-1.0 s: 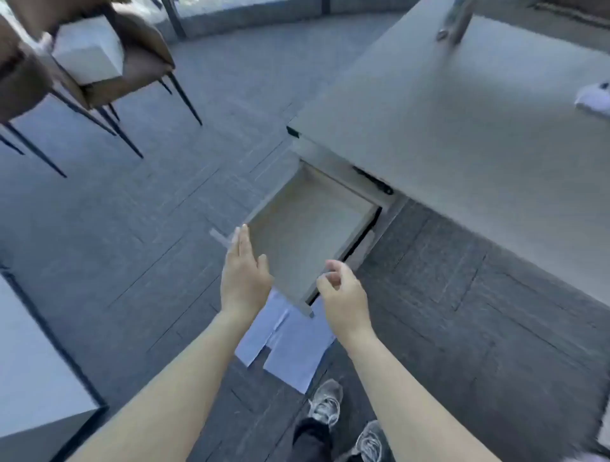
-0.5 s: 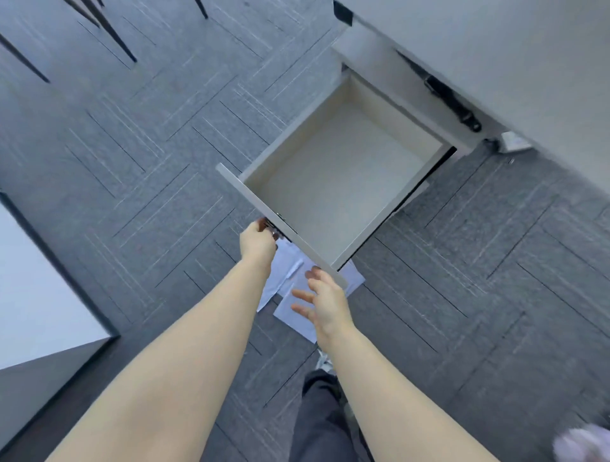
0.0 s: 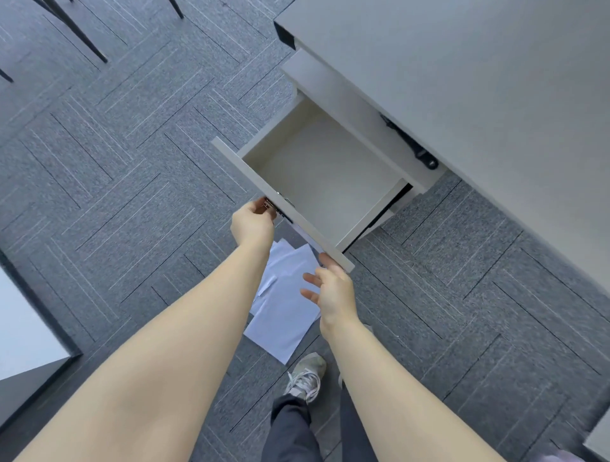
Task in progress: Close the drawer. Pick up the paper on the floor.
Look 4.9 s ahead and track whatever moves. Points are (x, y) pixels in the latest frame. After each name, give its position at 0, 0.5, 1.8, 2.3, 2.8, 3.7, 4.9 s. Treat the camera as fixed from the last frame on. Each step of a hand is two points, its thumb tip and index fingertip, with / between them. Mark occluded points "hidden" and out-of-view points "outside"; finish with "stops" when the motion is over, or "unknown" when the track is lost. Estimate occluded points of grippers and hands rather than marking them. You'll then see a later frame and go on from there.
light grey cabinet drawer: (310, 186) (342, 156) (349, 154) stops
stack of white paper sheets: (283, 300) (283, 300) (283, 300) (283, 300) (279, 293) (286, 294) (256, 229)
left hand: (274, 212)/(272, 201) (331, 154)/(328, 143) (265, 209)/(265, 209) (207, 288)/(206, 280) (238, 274)/(225, 267) (265, 278)/(257, 267) (197, 257)/(196, 255)
right hand: (321, 272)/(320, 253) (380, 208)/(378, 191) (333, 236)/(333, 226) (271, 325)/(282, 317) (301, 310)/(319, 320) (313, 306)/(320, 315) (254, 285)/(255, 305)

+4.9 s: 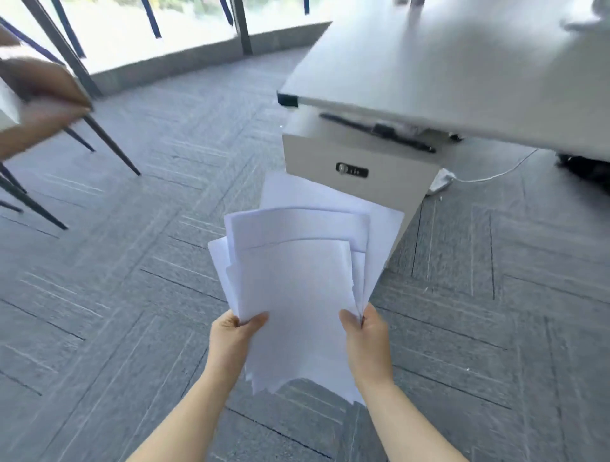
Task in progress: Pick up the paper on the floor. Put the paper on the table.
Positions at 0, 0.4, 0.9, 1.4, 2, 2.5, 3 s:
stack of white paper sheets: (300, 286) outside outside outside outside (584, 39) outside
left hand: (268, 318)/(265, 318) outside outside outside outside (516, 37)/(503, 38) outside
right hand: (343, 314)/(360, 328) outside outside outside outside outside outside/(558, 2)

